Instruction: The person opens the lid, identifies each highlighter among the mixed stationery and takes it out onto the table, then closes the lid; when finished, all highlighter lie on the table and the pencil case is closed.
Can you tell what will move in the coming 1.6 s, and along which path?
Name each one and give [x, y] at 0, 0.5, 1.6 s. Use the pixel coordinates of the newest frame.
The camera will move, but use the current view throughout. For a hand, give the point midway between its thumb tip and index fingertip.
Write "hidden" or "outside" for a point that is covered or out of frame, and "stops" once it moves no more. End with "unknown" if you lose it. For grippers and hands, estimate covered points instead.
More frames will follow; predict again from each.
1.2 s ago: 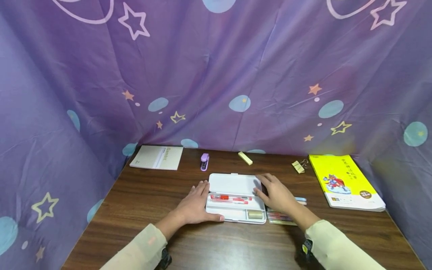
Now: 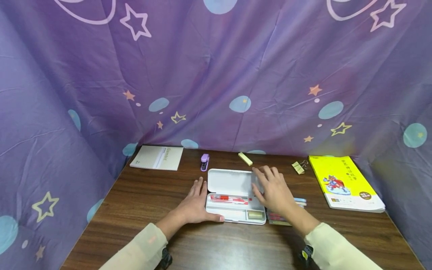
white hinged pencil case: [235, 196] [234, 205] [234, 207]
left hand: [220, 197] [220, 197] [232, 197]
right hand: [257, 175] [245, 198] [236, 203]

